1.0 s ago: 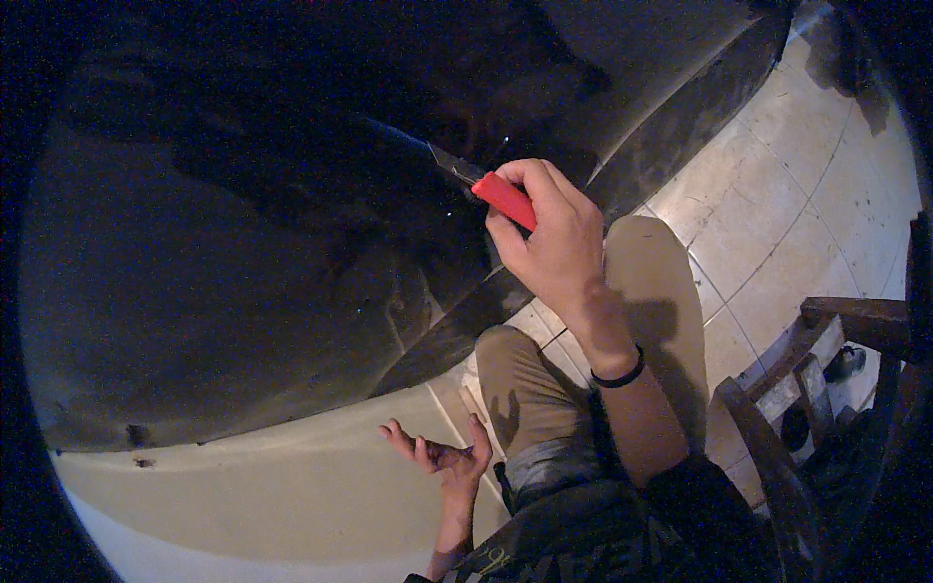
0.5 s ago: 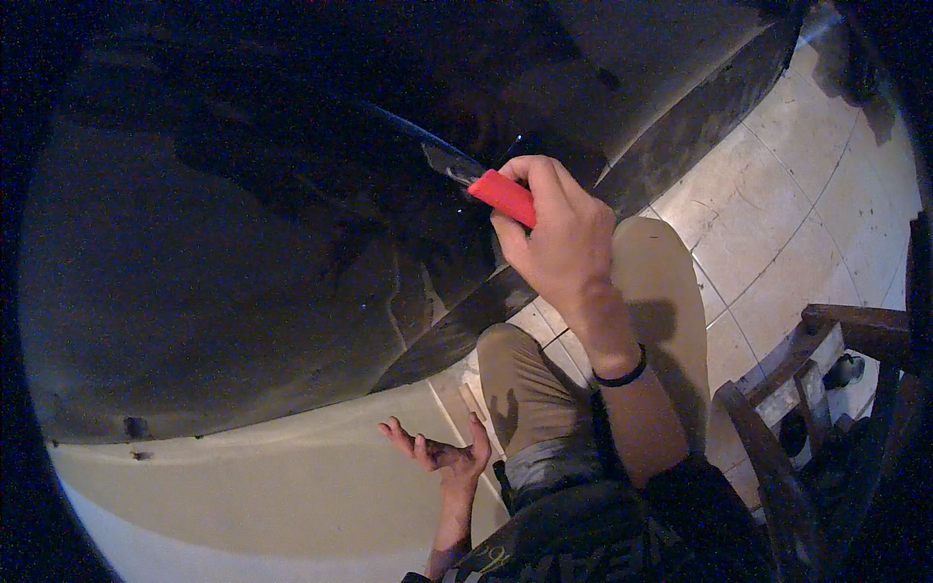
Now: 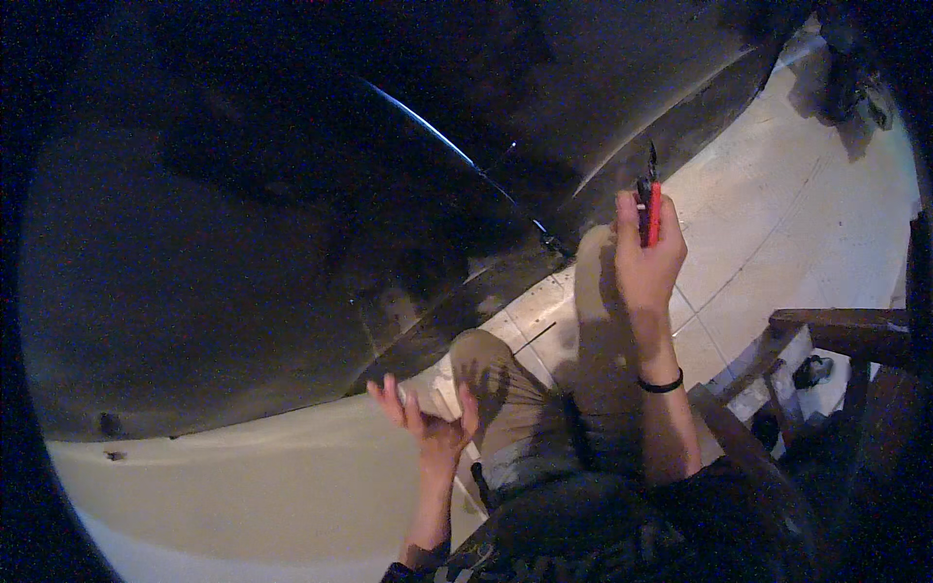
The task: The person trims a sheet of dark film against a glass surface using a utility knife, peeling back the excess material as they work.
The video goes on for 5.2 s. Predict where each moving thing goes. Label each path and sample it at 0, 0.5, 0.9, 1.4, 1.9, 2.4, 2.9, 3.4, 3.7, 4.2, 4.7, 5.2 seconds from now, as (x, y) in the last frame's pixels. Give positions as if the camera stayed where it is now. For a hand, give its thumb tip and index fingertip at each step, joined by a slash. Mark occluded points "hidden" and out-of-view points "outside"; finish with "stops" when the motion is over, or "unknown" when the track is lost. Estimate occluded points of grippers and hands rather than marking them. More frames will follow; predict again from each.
red utility knife: (650, 204) (693, 328) (638, 355) (565, 290) (550, 212) (564, 211) (569, 192) (638, 234) (638, 230) (640, 237) (641, 279) (605, 318)
left hand: (457, 384)/(408, 387) (482, 228)/(474, 196) (477, 239)/(491, 212) (455, 252)/(486, 225) (465, 254)/(488, 228) (491, 253)/(495, 231) (502, 261)/(518, 221) unknown
right hand: (617, 197)/(631, 197) (672, 323)/(686, 318) (614, 353)/(638, 346) (556, 295)/(568, 293) (514, 218)/(535, 221) (530, 212)/(547, 203) (541, 188)/(580, 162) (606, 228)/(626, 216) (612, 227)/(632, 216) (624, 227)/(643, 208) (633, 252)/(636, 246) (602, 328)/(590, 325)

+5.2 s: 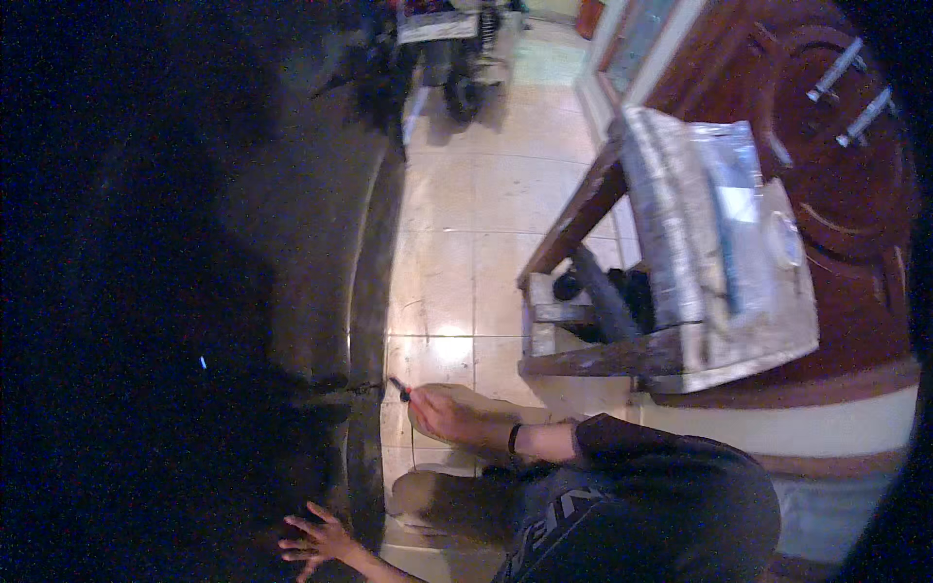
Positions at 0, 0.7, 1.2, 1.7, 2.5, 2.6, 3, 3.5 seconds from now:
red utility knife: (410, 395) (786, 289) (788, 305) (791, 321) stops
black zip tie: hidden hidden hidden (746, 148) outside outside outside hidden
gate panel covered in dark film: (175, 481) (175, 481) (175, 481) (149, 389) (179, 121) (166, 132) (187, 111) outside
left hand: (307, 500)/(282, 512) (394, 578)/(364, 556) (273, 511)/(238, 459) outside unknown
right hand: (410, 400)/(407, 404) (794, 259)/(780, 281) (730, 245)/(739, 271) (747, 137)/(732, 145) unknown

